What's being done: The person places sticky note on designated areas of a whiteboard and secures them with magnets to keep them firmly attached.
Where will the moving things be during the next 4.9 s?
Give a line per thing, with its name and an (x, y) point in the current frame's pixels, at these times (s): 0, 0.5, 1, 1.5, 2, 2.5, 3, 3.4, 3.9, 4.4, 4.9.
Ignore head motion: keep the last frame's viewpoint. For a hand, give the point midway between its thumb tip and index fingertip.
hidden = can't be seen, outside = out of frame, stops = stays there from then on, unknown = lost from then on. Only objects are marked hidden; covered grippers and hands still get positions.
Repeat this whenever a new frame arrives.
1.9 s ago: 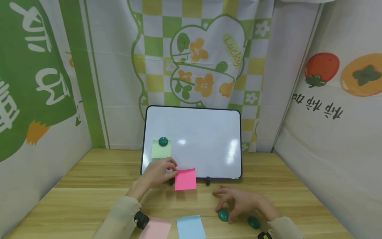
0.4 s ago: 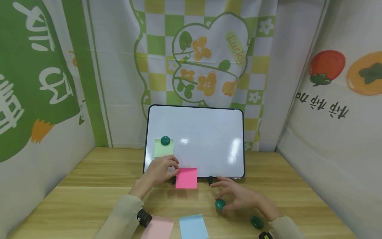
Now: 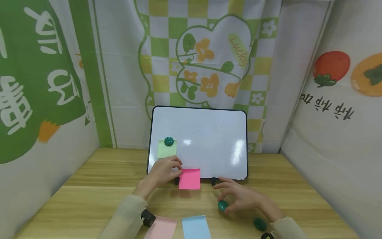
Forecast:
hot pink sticky note: (190, 179) (190, 178) (191, 176) (193, 174) (194, 169) (195, 162) (193, 158) (193, 154) (191, 152) stops
round green magnet: (223, 206) (218, 199) (215, 192) (212, 182) (208, 174) (203, 167) (201, 159) (198, 154) (194, 150) (193, 147) (193, 146)
left hand: (177, 170) (178, 170) (179, 168) (180, 166) (181, 162) (181, 156) (180, 152) (180, 148) (178, 145) stops
right hand: (215, 205) (211, 199) (207, 191) (205, 183) (201, 174) (196, 167) (194, 159) (192, 154) (188, 149) (187, 146) (186, 145)

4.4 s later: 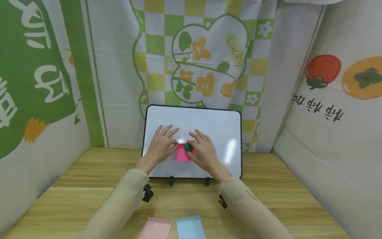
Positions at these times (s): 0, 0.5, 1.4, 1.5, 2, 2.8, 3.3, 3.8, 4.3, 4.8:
left hand: (173, 145) (173, 144) (173, 141) (173, 141) (173, 139) (172, 138) (171, 140) (173, 139) (173, 134) (167, 138)

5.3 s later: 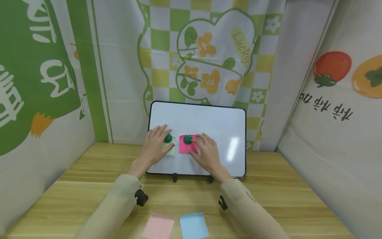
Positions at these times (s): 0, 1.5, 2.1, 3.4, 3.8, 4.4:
left hand: (168, 137) (168, 150) (166, 157) (168, 171) (168, 179) (167, 185)
right hand: (186, 146) (195, 155) (201, 157) (213, 168) (216, 172) (220, 176)

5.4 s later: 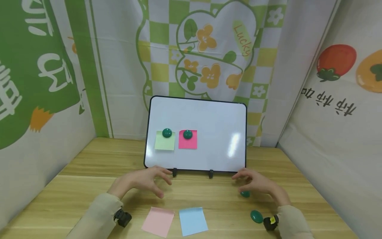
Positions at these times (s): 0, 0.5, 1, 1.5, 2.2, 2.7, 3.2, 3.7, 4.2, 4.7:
left hand: (163, 188) (161, 192) (160, 194) (159, 195) (159, 195) (158, 196) (156, 197) (157, 199) (157, 205) (151, 210)
right hand: (229, 182) (231, 185) (232, 187) (233, 189) (236, 191) stops

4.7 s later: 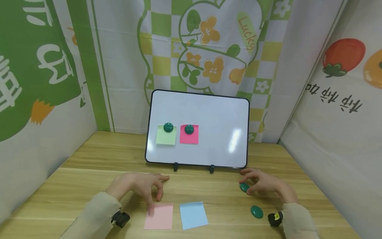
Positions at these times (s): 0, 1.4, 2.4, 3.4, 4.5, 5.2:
pale pink sticky note: (159, 216) (162, 197) (178, 177) (201, 156) (211, 143) (208, 138)
round green magnet: (245, 187) (246, 184) (247, 173) (232, 158) (222, 141) (217, 136)
left hand: (151, 204) (160, 183) (170, 167) (190, 146) (201, 134) (201, 130)
right hand: (238, 186) (239, 182) (239, 172) (225, 159) (215, 142) (211, 136)

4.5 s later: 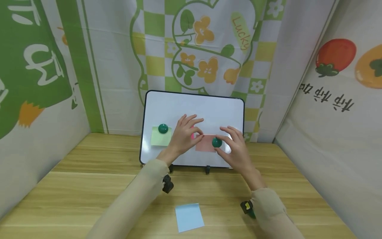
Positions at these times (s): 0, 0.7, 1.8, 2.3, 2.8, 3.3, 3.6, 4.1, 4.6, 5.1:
pale pink sticky note: (206, 143) (203, 138) (204, 137) stops
round green magnet: (217, 142) (213, 136) (208, 132) (206, 130) stops
left hand: (196, 135) (196, 131) (195, 129) (195, 128) (194, 127) (193, 126) (192, 126) (195, 126) (191, 128) (184, 131)
right hand: (210, 143) (206, 137) (202, 131) (200, 130) (197, 130) (198, 129) (199, 130) (201, 132) (200, 136) (205, 139)

